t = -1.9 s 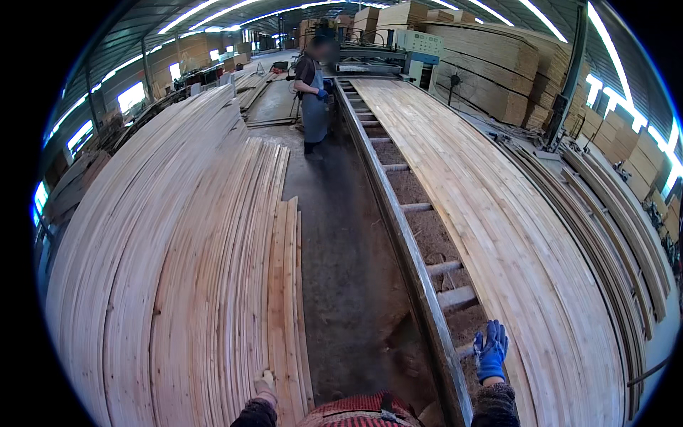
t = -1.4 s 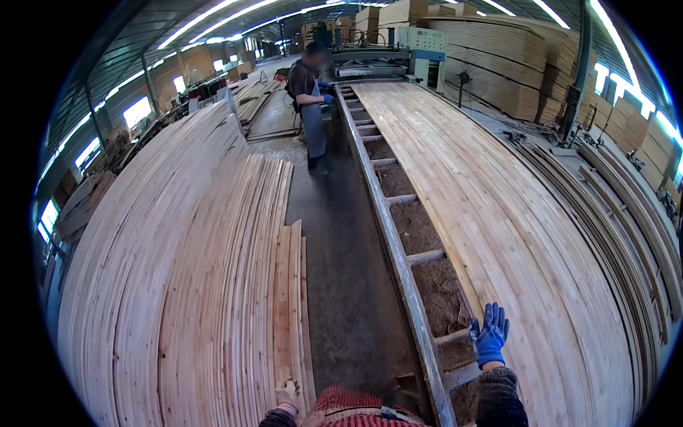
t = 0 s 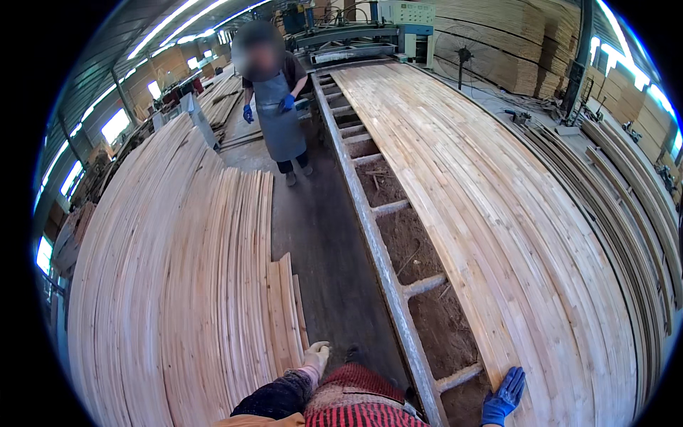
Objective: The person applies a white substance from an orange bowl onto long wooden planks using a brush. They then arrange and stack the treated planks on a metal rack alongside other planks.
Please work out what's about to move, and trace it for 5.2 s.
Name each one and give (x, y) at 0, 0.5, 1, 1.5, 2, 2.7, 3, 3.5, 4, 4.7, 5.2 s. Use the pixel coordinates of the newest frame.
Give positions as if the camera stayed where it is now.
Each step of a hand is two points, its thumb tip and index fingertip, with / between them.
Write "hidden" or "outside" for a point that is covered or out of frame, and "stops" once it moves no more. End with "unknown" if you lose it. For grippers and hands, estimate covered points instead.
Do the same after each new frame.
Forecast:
left hand: (325, 346)/(328, 343) (329, 300)/(332, 298) (302, 294)/(305, 292) (308, 308)/(311, 306) (313, 304)/(316, 302) (346, 273)/(349, 270) (338, 283)/(339, 281) (331, 294)/(333, 293) (328, 296)/(330, 294) (329, 294)/(332, 293) (322, 298)/(323, 295)
right hand: (495, 387)/(515, 368) (487, 387)/(518, 371) (479, 298)/(498, 287) (470, 290)/(491, 282) (466, 287)/(487, 281) (473, 315)/(491, 301) stops

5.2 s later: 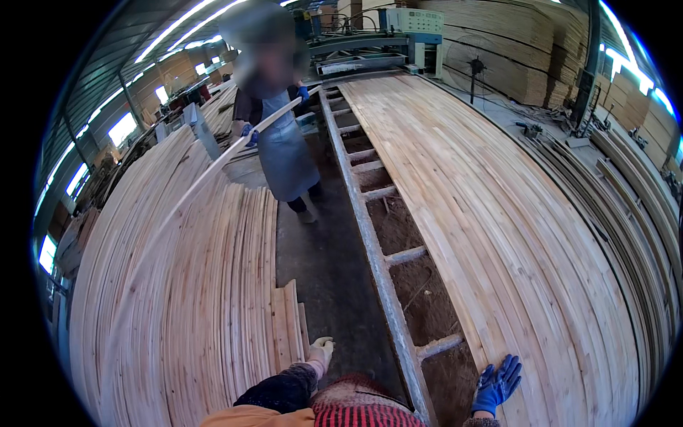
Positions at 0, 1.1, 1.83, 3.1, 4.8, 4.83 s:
long thin pale wooden strip: hidden hidden (457, 364) (481, 416) (443, 319) (436, 313)
long thin pale wooden strip: hidden hidden (458, 363) (481, 415) (447, 318) (440, 313)
left hand: (330, 341)/(332, 338) (362, 297)/(361, 287) (362, 273)/(361, 266) (380, 261)/(375, 256) (385, 270)/(374, 266) (385, 270)/(374, 267)
right hand: (492, 369)/(512, 357) (452, 385)/(455, 373) (412, 395)/(420, 384) outside outside outside

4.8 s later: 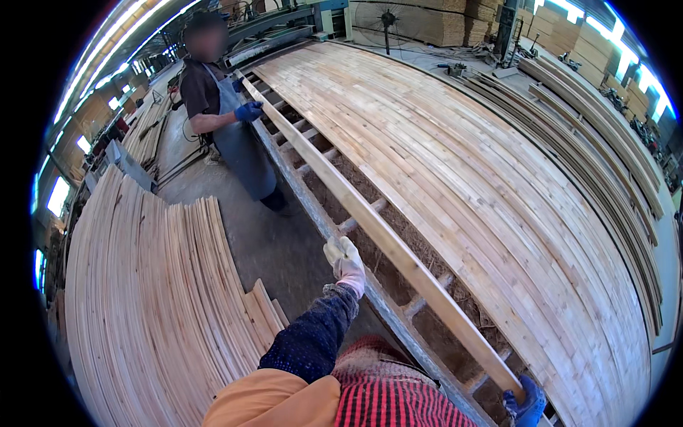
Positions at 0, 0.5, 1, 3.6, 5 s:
long thin pale wooden strip: (411, 267) (410, 286) (484, 413) (438, 340) (438, 340)
long thin pale wooden strip: (414, 265) (402, 290) (473, 307) stops
left hand: (344, 239)/(332, 239) (334, 235)/(330, 232) (352, 235)/(345, 216) (321, 235)/(328, 235) (298, 264)/(292, 249)
right hand: (510, 396)/(525, 376) (485, 409)/(499, 404) (480, 415)/(488, 416) (515, 337)/(518, 326) (524, 320)/(527, 306)

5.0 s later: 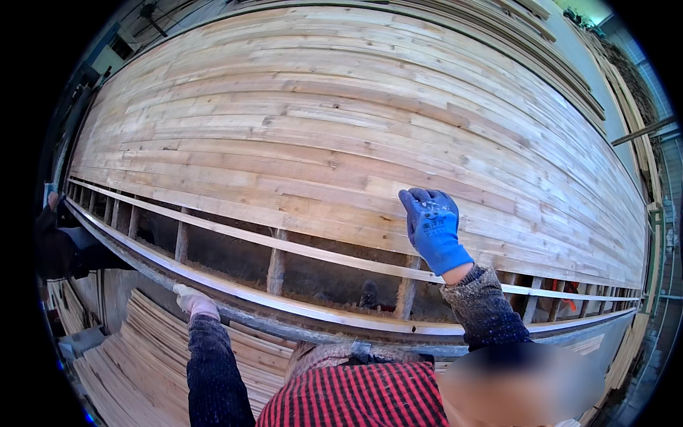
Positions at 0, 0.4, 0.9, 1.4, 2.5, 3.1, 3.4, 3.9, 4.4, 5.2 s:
left hand: (198, 305)/(185, 297) (199, 302)/(188, 294) (198, 298)/(187, 289) (201, 301)/(186, 295) (169, 297)/(184, 292) (175, 290)/(188, 291) (173, 285)/(182, 281) (301, 341)/(309, 333) outside outside
right hand: (413, 214)/(405, 196) (414, 185)/(406, 169) (422, 151)/(413, 139) (424, 125)/(419, 110) (431, 78)/(428, 66) (446, 81)/(442, 68) (474, 133)/(469, 113) (433, 391)/(422, 385) (430, 400)/(423, 393) (443, 386)/(445, 382)

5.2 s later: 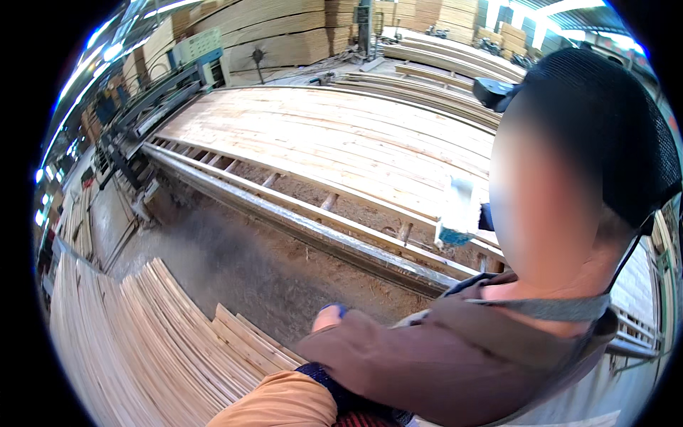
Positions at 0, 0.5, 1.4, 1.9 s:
left hand: outside (408, 412)/(412, 418) (265, 274)/(272, 279) (282, 272)/(283, 274)
right hand: (434, 397)/(435, 397) (416, 422)/(416, 425) (376, 379)/(379, 381) (377, 388)/(380, 390)

